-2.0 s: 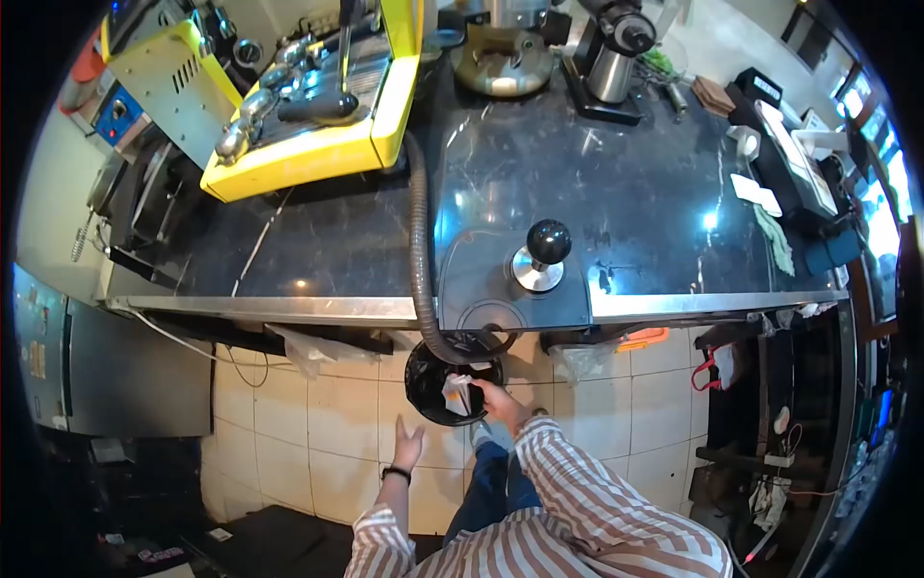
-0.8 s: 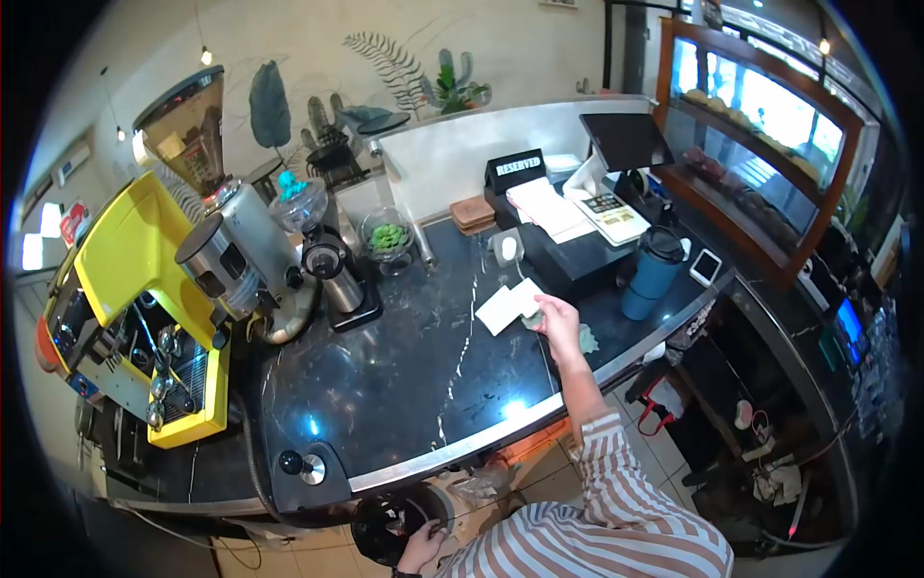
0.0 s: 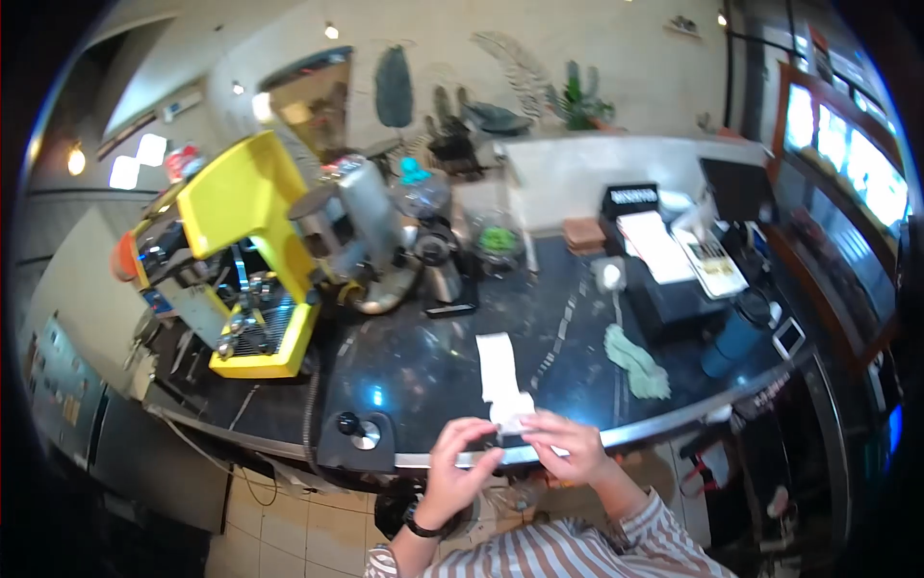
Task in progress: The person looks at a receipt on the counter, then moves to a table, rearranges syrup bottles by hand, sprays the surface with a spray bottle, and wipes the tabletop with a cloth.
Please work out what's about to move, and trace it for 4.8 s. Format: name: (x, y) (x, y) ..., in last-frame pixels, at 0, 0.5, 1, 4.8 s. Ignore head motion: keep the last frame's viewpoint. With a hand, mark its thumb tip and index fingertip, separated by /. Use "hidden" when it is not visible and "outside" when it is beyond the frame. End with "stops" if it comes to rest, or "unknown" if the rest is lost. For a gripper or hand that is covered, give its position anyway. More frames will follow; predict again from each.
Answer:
white paper receipt: (502, 383) (387, 518) (381, 535) (303, 300)
left hand: (499, 451)/(490, 428) (386, 520)/(378, 496) (373, 532)/(368, 528) (375, 564)/(376, 563)
right hand: (537, 442)/(527, 435) (397, 519)/(383, 512) (359, 521)/(356, 505) (314, 279)/(314, 279)

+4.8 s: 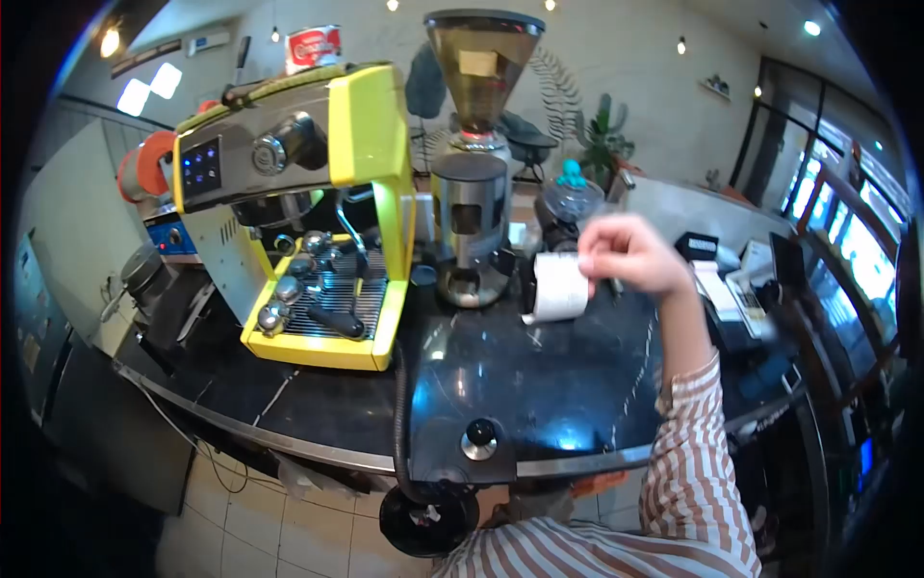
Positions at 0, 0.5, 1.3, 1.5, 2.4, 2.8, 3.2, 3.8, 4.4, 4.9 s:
white paper receipt: (559, 286) (557, 412) stops
green cleaning cloth: (697, 383) (697, 383) (692, 372) (678, 378) (677, 393) stops
small white paper slip: hidden hidden hidden (800, 353) (820, 362) (520, 548) (446, 530) (405, 520) hidden hidden
left hand: (404, 577)/(401, 576) outside (481, 532)/(473, 530) (492, 530)/(484, 529) outside/(463, 577) outside outside outside (201, 567)/(209, 574) unknown
right hand: (585, 265)/(582, 265) (565, 399)/(569, 395) (698, 385)/(694, 388) (685, 394)/(682, 395) (811, 362)/(813, 363) (522, 548)/(515, 540) (445, 527)/(448, 531) (397, 530)/(402, 533) (138, 402)/(146, 414) outside

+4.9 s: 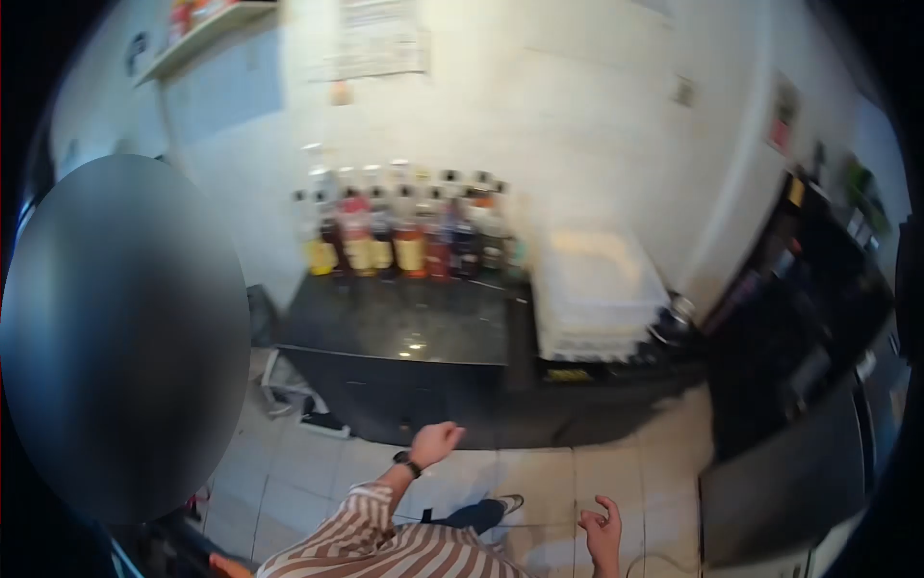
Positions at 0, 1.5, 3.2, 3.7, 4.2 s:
left hand: (463, 430)/(453, 437) (301, 437)/(306, 437) (438, 518)/(464, 520) (359, 503)/(376, 501) (325, 535)/(343, 540)
right hand: (586, 513)/(601, 496) (321, 428)/(325, 417) unknown

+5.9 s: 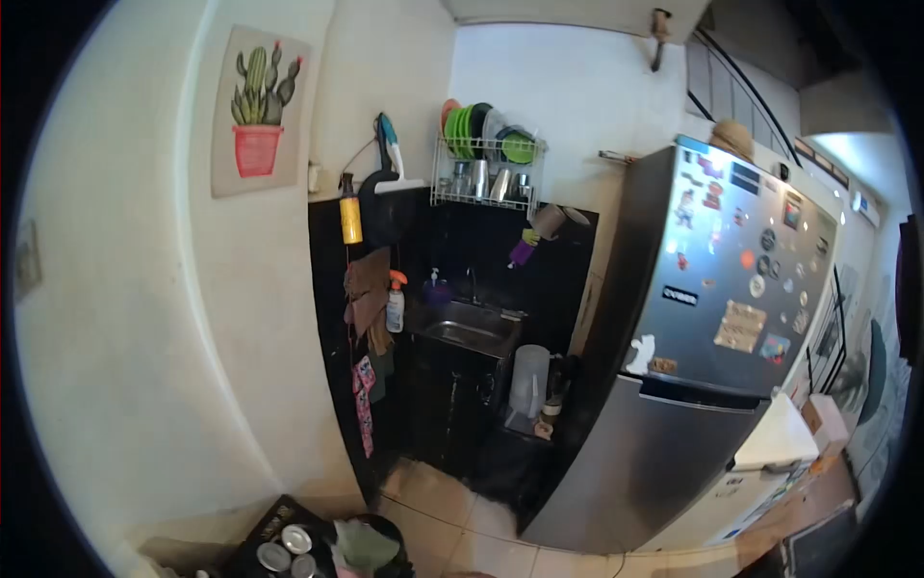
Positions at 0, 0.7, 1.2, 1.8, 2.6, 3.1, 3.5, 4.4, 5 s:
green cleaning cloth: (364, 546) (337, 458) (475, 564) hidden hidden hidden hidden hidden hidden
left hand: (335, 544)/(349, 530) (329, 451)/(310, 450) (466, 567)/outside unknown
right hand: outside (414, 319)/(414, 315) (388, 299)/(388, 286) (411, 390)/(392, 362) unknown

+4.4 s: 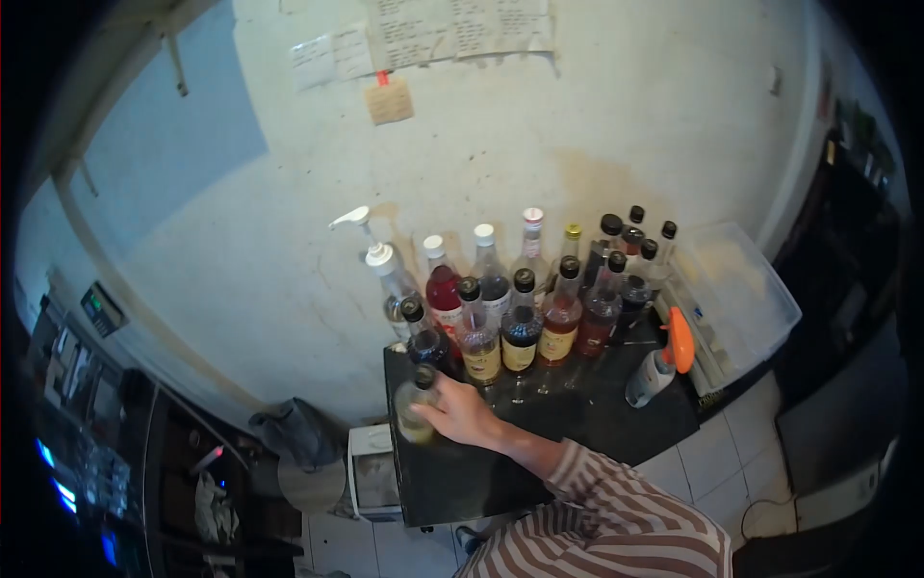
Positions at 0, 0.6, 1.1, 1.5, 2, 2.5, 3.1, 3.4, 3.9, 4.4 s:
green cleaning cloth: (375, 566) (336, 483) (308, 513) (314, 524) (324, 509) (320, 520) (323, 520) (316, 551) (323, 487) (361, 484)
yellow syrup bottle with black cap: (417, 407) (626, 409) (638, 413) stops
dark syrup bottle with black cap: (426, 341) (426, 341) (425, 345) (516, 381) (638, 351) stops
pale amber syrup bottle with black cap: (478, 337) (478, 337) (478, 337) (478, 337) (478, 337) (533, 372) (586, 365) stops
clear syrup bottle with white pump: (397, 296) (397, 296) (397, 296) (397, 296) (397, 296) (397, 296) (396, 313) (402, 320) (546, 408) (601, 408)
left hand: outside/(293, 565) (312, 482)/(314, 481) (286, 517)/(287, 495) (293, 525)/(293, 506) (300, 512)/(303, 490) (297, 521)/(300, 499) (294, 521)/(298, 501) (290, 552)/(295, 531) (297, 483)/(314, 465) (320, 479)/(351, 459)
right hand: (432, 411)/(440, 388) (628, 404)/(662, 389) (403, 340)/(428, 310) (501, 365)/(524, 348) (510, 366)/(543, 331) (525, 352)/(555, 332) (382, 307)/(405, 281) (386, 313)/(407, 298) (529, 401)/(550, 381) (473, 385)/(490, 357)

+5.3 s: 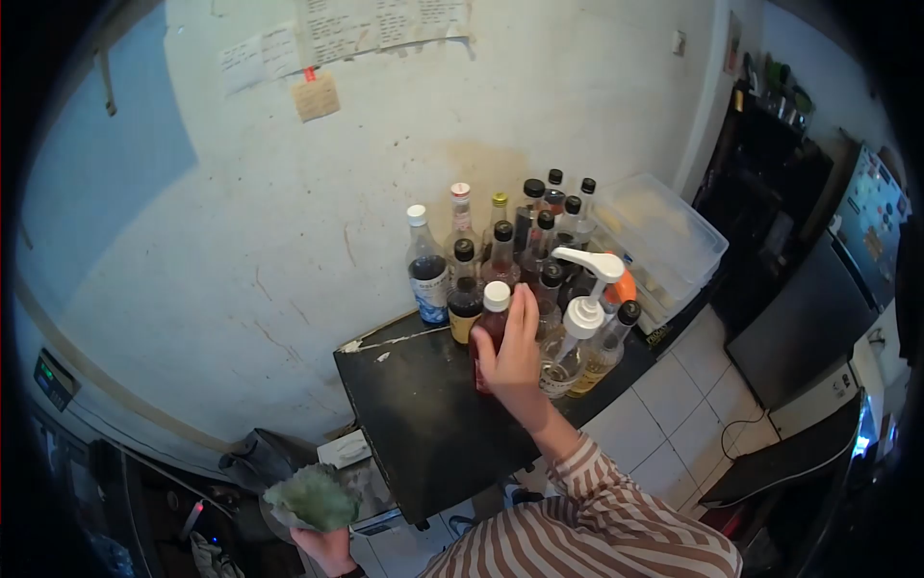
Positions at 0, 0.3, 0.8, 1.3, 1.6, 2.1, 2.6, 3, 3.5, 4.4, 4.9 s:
green cleaning cloth: (312, 500) (337, 474) (381, 482) (379, 540) (313, 512) (305, 554) (335, 550) (348, 561) (354, 520) (375, 406) (362, 359)
spray bottle with orange nozzle: (621, 292) (621, 292) (623, 288) (668, 407) (506, 482) (457, 492) (501, 476) (510, 495) (586, 492) (552, 469) (534, 472)
left hand: (288, 507)/(294, 481) (309, 488)/(300, 461) (366, 499)/(359, 495) (354, 520)/(371, 531) (291, 512)/(312, 509) (274, 551)/(288, 539) (299, 556)/(312, 539) (313, 572)/(322, 551) (364, 523)/(379, 518) (397, 400)/(365, 381) (367, 345)/(337, 342)
right hand: (478, 329)/(517, 292) (629, 365)/(644, 344) (605, 298)/(612, 263) (648, 411)/(645, 373) (480, 480)/(481, 453) (424, 482)/(436, 466) (469, 475)/(480, 461) (483, 503)/(486, 480) (563, 505)/(558, 478) (531, 482)/(530, 454) (513, 484)/(514, 453)

